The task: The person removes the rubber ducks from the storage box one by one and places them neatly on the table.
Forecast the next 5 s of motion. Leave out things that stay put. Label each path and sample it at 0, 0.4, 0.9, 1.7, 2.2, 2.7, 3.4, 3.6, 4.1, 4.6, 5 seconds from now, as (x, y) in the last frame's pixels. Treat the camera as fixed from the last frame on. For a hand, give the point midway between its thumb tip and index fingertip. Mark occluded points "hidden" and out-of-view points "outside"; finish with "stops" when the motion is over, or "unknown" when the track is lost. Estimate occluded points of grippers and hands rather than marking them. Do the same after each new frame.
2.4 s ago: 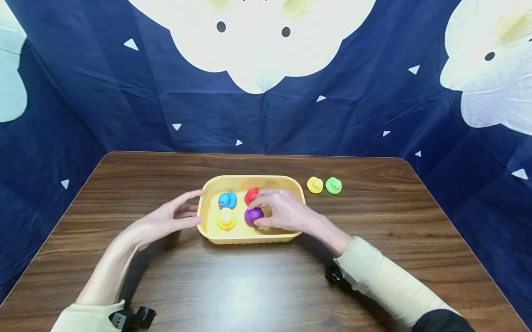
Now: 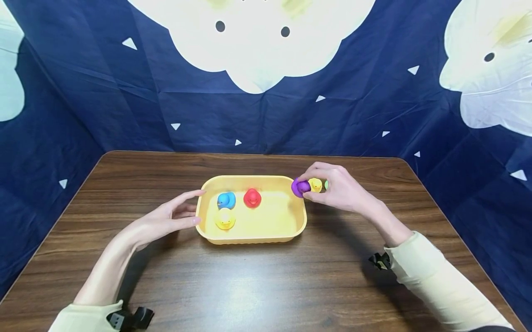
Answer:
purple rubber duck: (301, 187) (314, 183) (322, 182) (337, 177) (345, 178) (350, 180) (351, 185) stops
right hand: (293, 190) (307, 186) (315, 184) (331, 179) (340, 177) (345, 179) (346, 184) stops

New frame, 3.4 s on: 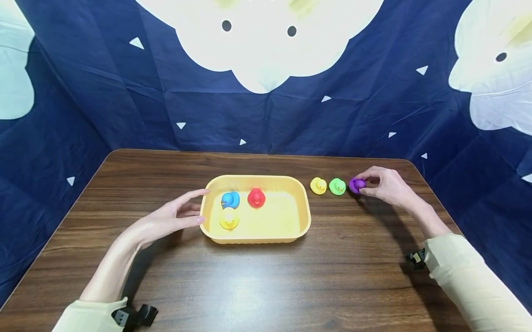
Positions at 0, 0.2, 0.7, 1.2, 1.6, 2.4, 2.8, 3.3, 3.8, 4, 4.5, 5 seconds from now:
right hand: (352, 185) (350, 186) (350, 188) (351, 187) (351, 185) (350, 165) (342, 160) (330, 158) (312, 159) (302, 160) (287, 162) (268, 168)

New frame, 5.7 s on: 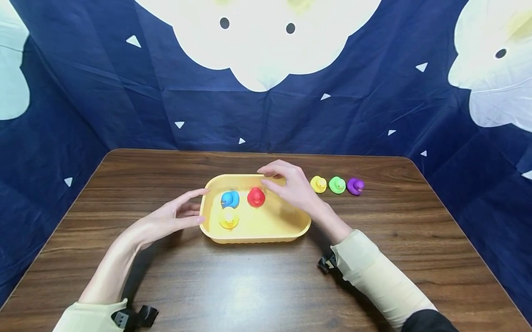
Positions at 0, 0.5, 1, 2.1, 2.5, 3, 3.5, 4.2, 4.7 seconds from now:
red rubber duck: (256, 197) (256, 197) (256, 197) (256, 197) (256, 197) (256, 197) (259, 194) (273, 188) (289, 182)
right hand: (253, 177) (247, 184) (245, 189) (245, 199) (246, 199) (246, 198) (249, 196) (265, 189) (281, 183)

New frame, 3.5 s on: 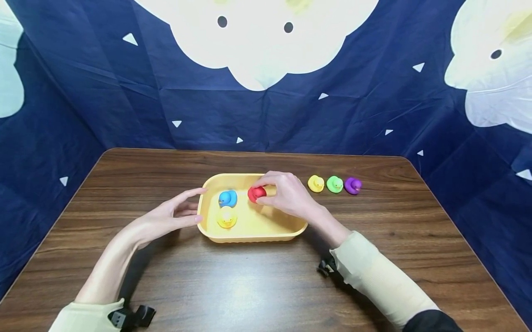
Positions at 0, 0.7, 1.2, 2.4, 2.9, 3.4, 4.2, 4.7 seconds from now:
red rubber duck: (257, 194) (271, 187) (286, 181) (319, 183) (321, 194) (320, 198) stops
right hand: (247, 195) (263, 188) (279, 182) (313, 183) (314, 194) (313, 198) stops

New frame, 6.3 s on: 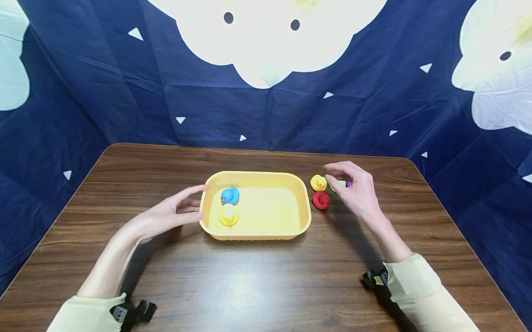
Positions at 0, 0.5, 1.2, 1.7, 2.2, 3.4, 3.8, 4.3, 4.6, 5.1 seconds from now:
right hand: (320, 172) (306, 171) (286, 172) (274, 172) (256, 172) (219, 197) (218, 203) (217, 209) (216, 213) (216, 217)

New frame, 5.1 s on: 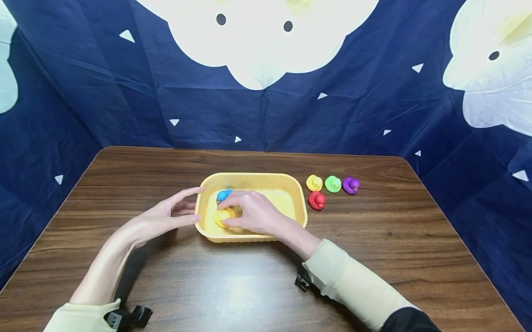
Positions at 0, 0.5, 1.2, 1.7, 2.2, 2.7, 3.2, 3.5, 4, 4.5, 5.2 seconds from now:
yellow rubber duck: (224, 218) (225, 217) (225, 217) (225, 214) (227, 209) (235, 201) (243, 195) (250, 191) (267, 188) (289, 185) (316, 184)
right hand: (212, 219) (213, 220) (213, 219) (213, 216) (216, 210) (225, 203) (235, 196) (242, 193) (260, 190) (283, 187) (311, 185)

